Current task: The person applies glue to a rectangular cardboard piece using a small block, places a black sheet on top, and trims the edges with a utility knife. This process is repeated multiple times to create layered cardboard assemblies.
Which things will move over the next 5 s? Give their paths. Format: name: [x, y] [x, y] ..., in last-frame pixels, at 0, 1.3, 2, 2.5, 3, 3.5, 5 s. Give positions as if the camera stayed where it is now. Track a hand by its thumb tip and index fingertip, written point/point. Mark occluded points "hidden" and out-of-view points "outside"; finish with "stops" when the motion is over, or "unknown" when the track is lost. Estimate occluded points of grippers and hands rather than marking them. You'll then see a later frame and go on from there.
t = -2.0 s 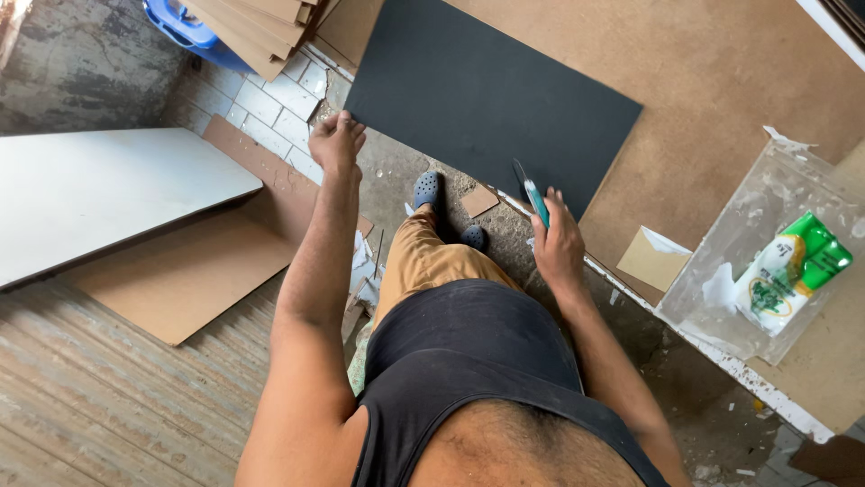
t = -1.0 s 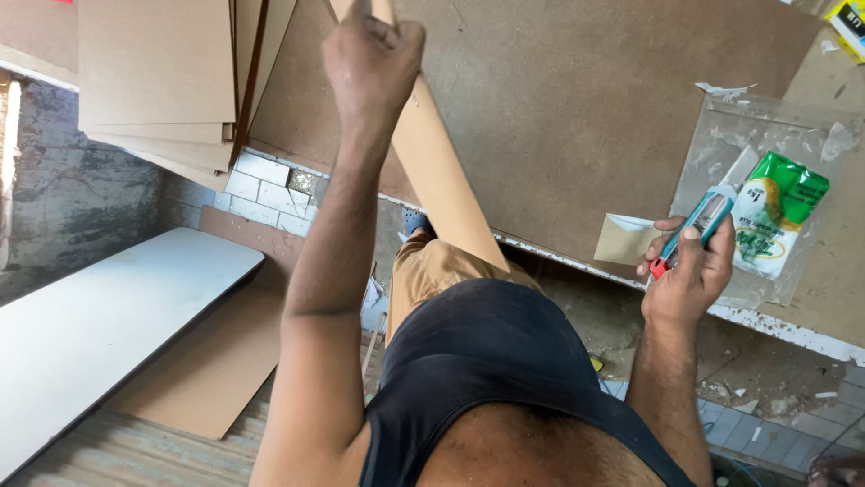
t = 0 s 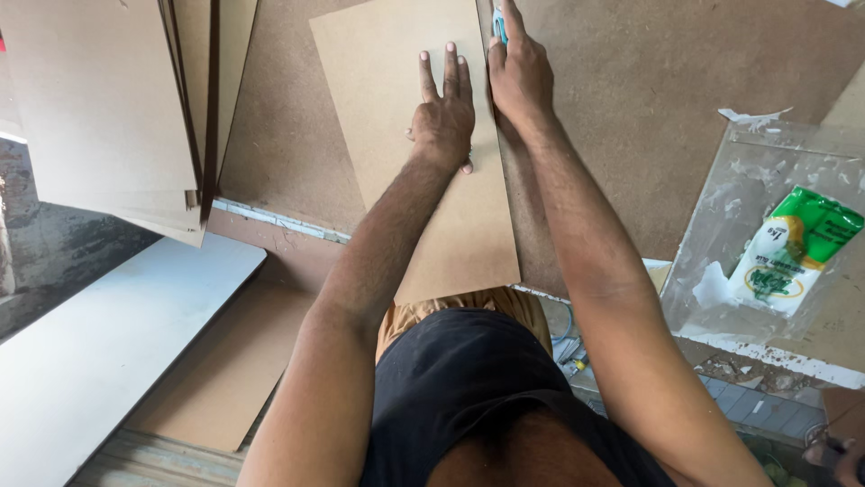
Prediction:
black-faced cardboard panel: [419, 149] [438, 181] [470, 336] outside outside outside outside
teal and red utility knife: [500, 24] [530, 306] [543, 200] outside stops
small square glue spreader card: [657, 273] [657, 273] [657, 273] [657, 273] [657, 273] [657, 273] [687, 281]
left hand: [460, 172]/[454, 61] [462, 169]/[444, 85] [427, 344]/[418, 330] [478, 303]/[455, 223] outside outside outside
right hand: [494, 41]/outside [534, 327]/[533, 298] [572, 313]/[598, 285] [862, 384]/outside outside outside [716, 312]/[787, 332]

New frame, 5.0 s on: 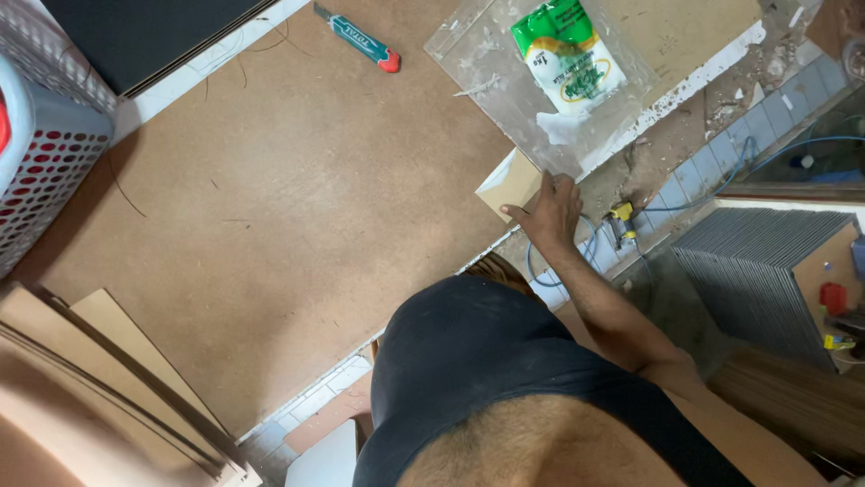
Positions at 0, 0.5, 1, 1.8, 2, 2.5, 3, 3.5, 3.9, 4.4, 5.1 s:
plain rectangular cardboard panel: [74, 413] [290, 276] [367, 244] [374, 248] [373, 262] [429, 240] [422, 243] [392, 268] [346, 256] [357, 255] [345, 254]
small square glue spreader card: [511, 185] [488, 196] [560, 136] [525, 172] [516, 207] [427, 285] [411, 298] [462, 280] [455, 244] [443, 276] [378, 297]
left hand: [108, 398]/[70, 427] [273, 362]/[272, 348] [410, 316]/[385, 294] [429, 301]/[380, 272] [422, 318]/[385, 292] [352, 334]/[333, 306] [351, 325]/[327, 295] [367, 332]/[349, 335] [357, 317]/[340, 316] [355, 313]/[315, 280] [353, 312]/[312, 277]
right hand: [505, 211]/[545, 170] [503, 220]/[544, 172] [588, 136]/[593, 125] [553, 166]/[545, 162] [547, 205]/[528, 203] [444, 320]/[425, 312] [416, 330]/[408, 328] [472, 312]/[467, 301] [468, 278]/[465, 265] [460, 302]/[454, 291] [388, 317]/[384, 313]

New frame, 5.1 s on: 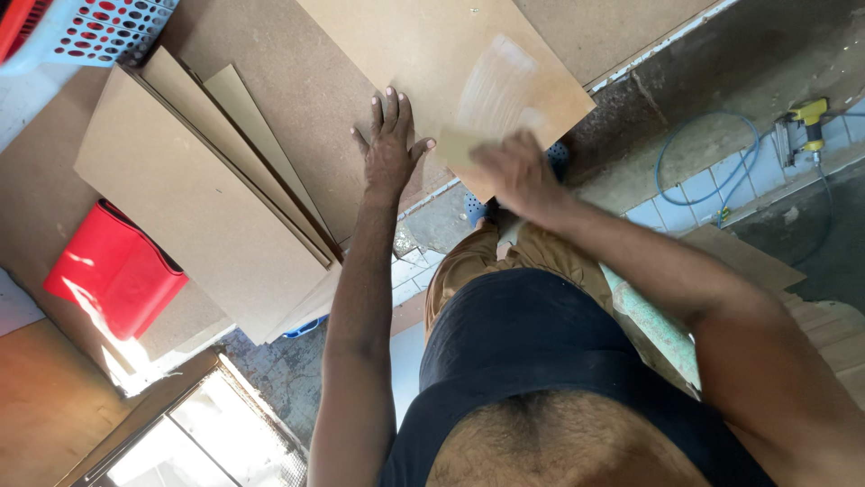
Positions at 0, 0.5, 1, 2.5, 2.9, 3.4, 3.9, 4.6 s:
plain rectangular cardboard panel: [446, 74] [501, 87] [515, 82] [542, 90] [552, 84] [549, 94] [501, 113] [491, 94]
small square glue spreader card: [464, 149] [679, 118] [618, 44] [604, 40] [449, 182] [446, 228] [573, 150] [511, 210]
left hand: [437, 147]/[404, 94] [440, 135]/[441, 120] [408, 151]/[375, 111] [425, 146]/[409, 98] [424, 138]/[412, 94] [417, 135]/[409, 96] [431, 171]/[432, 168] [440, 156]/[429, 116]
right hand: [478, 157]/[475, 150] [683, 136]/[678, 130] [628, 80]/[622, 53] [610, 72]/[614, 59] [465, 200]/[460, 187] [470, 236]/[462, 224] [584, 168]/[583, 156] [529, 220]/[516, 207]

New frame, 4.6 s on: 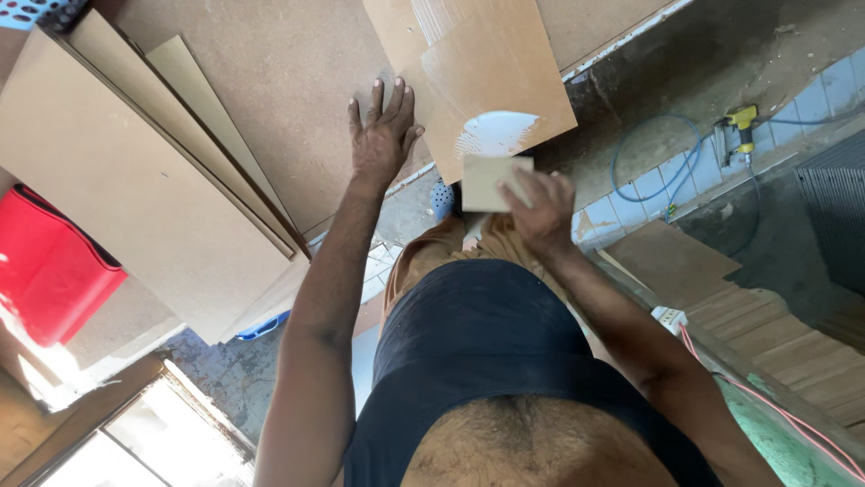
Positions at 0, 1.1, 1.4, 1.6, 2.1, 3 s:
plain rectangular cardboard panel: [470, 68] [487, 71] [481, 80] [461, 84] [468, 91] [479, 88]
small square glue spreader card: [496, 184] [604, 139] [617, 78] [598, 44] [560, 90] [474, 159]
left hand: [419, 133]/[407, 91] [471, 176]/[464, 138] [410, 189]/[335, 147] [401, 206]/[346, 180] [408, 219]/[353, 201] [413, 220]/[355, 205]
right hand: [515, 193]/[502, 181] [611, 159]/[608, 148] [631, 98]/[624, 89] [618, 67]/[620, 52] [575, 148]/[569, 137] [492, 196]/[490, 187]

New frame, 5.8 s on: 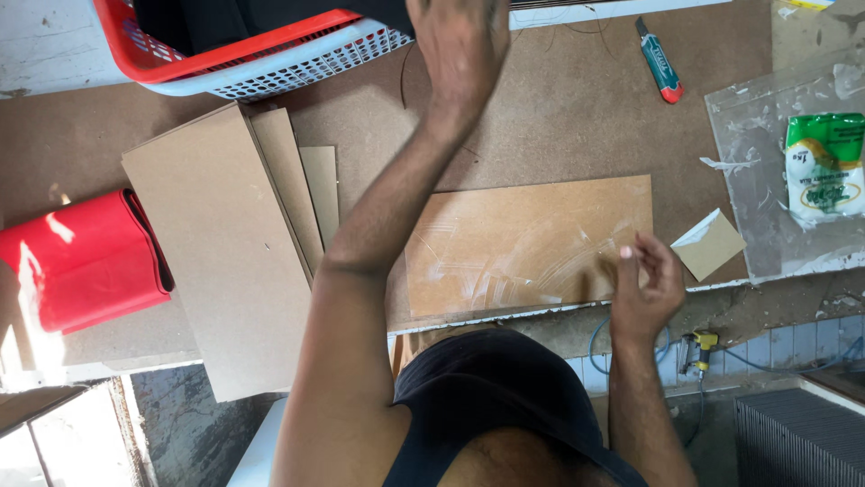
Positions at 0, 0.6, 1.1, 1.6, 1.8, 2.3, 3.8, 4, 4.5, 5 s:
flexible black sheet: hidden [656, 280] [710, 418] [633, 436] [615, 429] [587, 414] [539, 282] [539, 282] [540, 280] [554, 278]
right hand: [624, 249]/[642, 235] [732, 291]/[737, 282] [835, 380]/[842, 382] [747, 386]/[750, 386] [725, 382]/[730, 381] [702, 362]/[707, 363] [653, 217]/[659, 220] [652, 215]/[660, 221] [655, 210]/[666, 219] [661, 215]/[672, 222]

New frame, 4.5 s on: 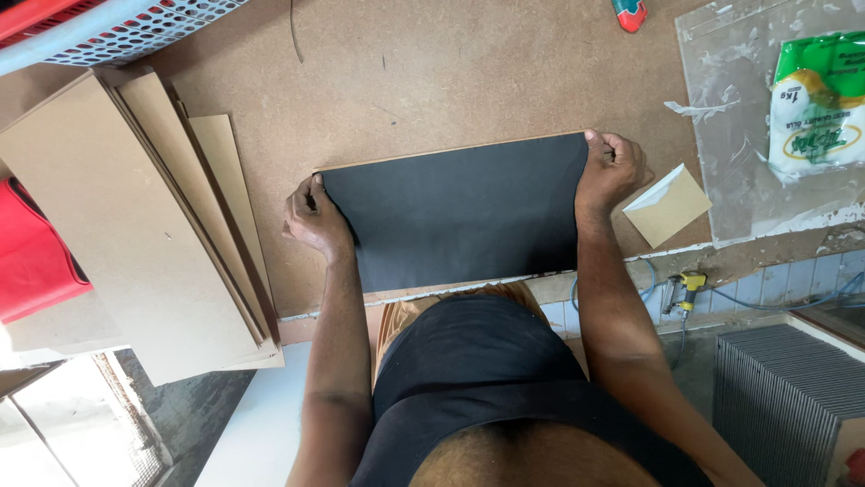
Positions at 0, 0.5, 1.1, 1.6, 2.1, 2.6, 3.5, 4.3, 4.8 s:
flexible black sheet: [457, 216] [472, 214] [472, 213] [466, 216] [471, 205] [469, 204] [473, 212] [465, 209] [468, 207]
left hand: [315, 181]/[315, 184] [316, 178]/[315, 179] [319, 179]/[318, 184] [325, 178]/[325, 184] [350, 231]/[338, 235] [340, 241]/[326, 239] [458, 221]/[428, 182] [395, 204]/[347, 158] [399, 203]/[354, 160]
right hand: [585, 133]/[597, 143] [595, 138]/[606, 146] [599, 139]/[606, 144] [604, 138]/[613, 142] [599, 227]/[618, 224] [597, 233]/[617, 228] [534, 177]/[597, 132] [503, 174]/[567, 135] [525, 216]/[582, 171]

